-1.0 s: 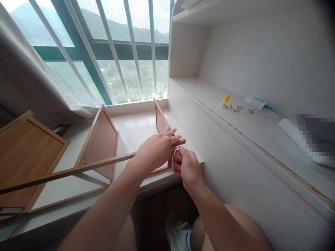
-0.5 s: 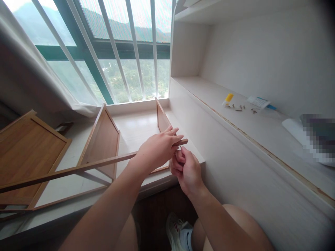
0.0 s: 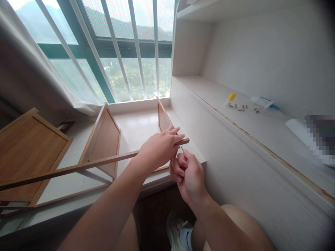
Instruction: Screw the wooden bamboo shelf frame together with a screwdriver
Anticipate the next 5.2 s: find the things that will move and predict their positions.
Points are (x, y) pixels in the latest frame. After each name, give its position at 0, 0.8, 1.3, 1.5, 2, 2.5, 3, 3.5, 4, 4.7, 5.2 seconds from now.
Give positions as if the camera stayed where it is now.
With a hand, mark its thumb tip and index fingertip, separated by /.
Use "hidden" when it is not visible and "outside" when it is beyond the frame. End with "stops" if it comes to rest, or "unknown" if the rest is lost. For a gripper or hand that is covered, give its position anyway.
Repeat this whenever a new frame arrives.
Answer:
right hand: (185, 151)/(187, 167) (181, 149)/(181, 163) (179, 149)/(181, 163) (179, 148)/(181, 164) (182, 146)/(186, 161) (183, 147)/(186, 161) (181, 148)/(184, 162) (183, 147)/(185, 160) (181, 148)/(186, 161) (181, 149)/(182, 162) (180, 148)/(183, 163)

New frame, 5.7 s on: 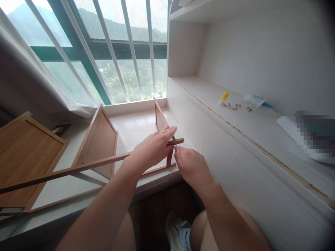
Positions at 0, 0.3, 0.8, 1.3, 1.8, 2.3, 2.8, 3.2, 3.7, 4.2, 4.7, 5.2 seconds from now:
left hand: (173, 145)/(179, 130) (174, 145)/(180, 137) stops

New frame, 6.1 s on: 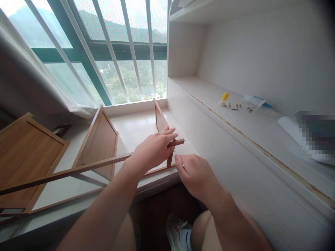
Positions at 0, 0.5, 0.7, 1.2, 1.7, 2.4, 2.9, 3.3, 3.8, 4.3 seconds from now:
small metal screwdriver: (177, 156) (169, 166) (170, 164) (173, 158) (176, 152) (174, 149) (174, 148) (174, 148) (175, 148) (173, 153)
right hand: (177, 155)/(180, 170) (170, 166)/(172, 175) (166, 171)/(168, 179) (163, 181)/(167, 188) (178, 154)/(175, 165) (177, 149)/(175, 159) (176, 149)/(176, 160) (176, 146)/(173, 162) (177, 147)/(179, 160) (173, 156)/(173, 172)

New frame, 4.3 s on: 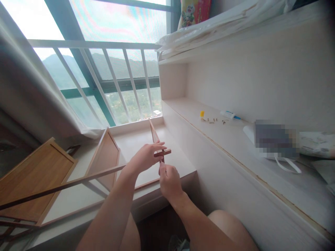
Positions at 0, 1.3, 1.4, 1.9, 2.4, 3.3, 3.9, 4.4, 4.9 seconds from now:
small metal screwdriver: (162, 161) hidden hidden hidden (212, 125) (173, 182) (174, 183) (173, 181) (172, 179)
small metal screw: hidden hidden hidden (212, 121) (198, 122) (167, 178) stops
left hand: (162, 157)/(168, 150) (152, 191)/(153, 196) (149, 191)/(151, 197) (151, 187)/(152, 194) (157, 180)/(158, 176) (165, 176)/(165, 171) stops
right hand: (162, 163)/(162, 176) (214, 125)/(214, 120) (213, 124)/(214, 120) (213, 123)/(216, 122) (200, 124)/(201, 122) (168, 181)/(168, 182) (169, 181)/(168, 182) (170, 180)/(169, 173) (169, 179)/(167, 172)

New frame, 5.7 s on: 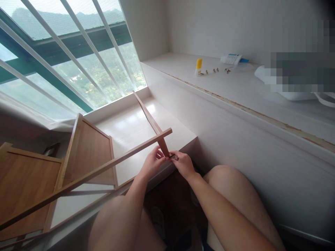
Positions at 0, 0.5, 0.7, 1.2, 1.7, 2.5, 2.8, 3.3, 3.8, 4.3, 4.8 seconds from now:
small metal screwdriver: (175, 158) (175, 159) (176, 159) (176, 158) (175, 158) (176, 158) (181, 161) (186, 175) (176, 174) (174, 175) (175, 163)
left hand: (167, 158)/(166, 151) (167, 159)/(165, 151) (167, 160)/(165, 151) (165, 162)/(164, 153) (165, 161)/(165, 154) (166, 160)/(165, 152) (167, 163)/(165, 152) (164, 169)/(163, 174) (173, 177)/(174, 183) (172, 176)/(173, 179) (161, 158)/(163, 157)
right hand: (170, 159)/(168, 153) (171, 161)/(169, 154) (171, 161)/(170, 152) (172, 160)/(169, 155) (171, 160)/(169, 154) (172, 161)/(172, 152) (180, 160)/(180, 158) (187, 176)/(187, 178) (179, 173)/(181, 174) (175, 176)/(181, 183) (176, 168)/(178, 175)

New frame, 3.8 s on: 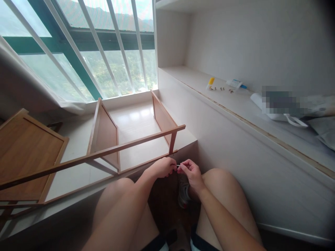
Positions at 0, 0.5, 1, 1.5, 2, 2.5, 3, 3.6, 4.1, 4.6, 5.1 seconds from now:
small metal screwdriver: (178, 166) (176, 167) (176, 158) (175, 158) (175, 158) (176, 158) (174, 159) (175, 158) (175, 158) (174, 161) (175, 158)
left hand: (175, 168)/(175, 173) (174, 167)/(175, 170) (167, 151)/(167, 151) (170, 155)/(170, 146) stops
right hand: (182, 165)/(182, 167) (176, 168)/(180, 175) (177, 162)/(178, 169) (176, 162)/(177, 167) (176, 160)/(176, 168) (176, 160)/(178, 166) (175, 162)/(174, 170) (176, 162)/(176, 167) (175, 160)/(176, 167) (174, 162)/(174, 171) (176, 161)/(175, 167)

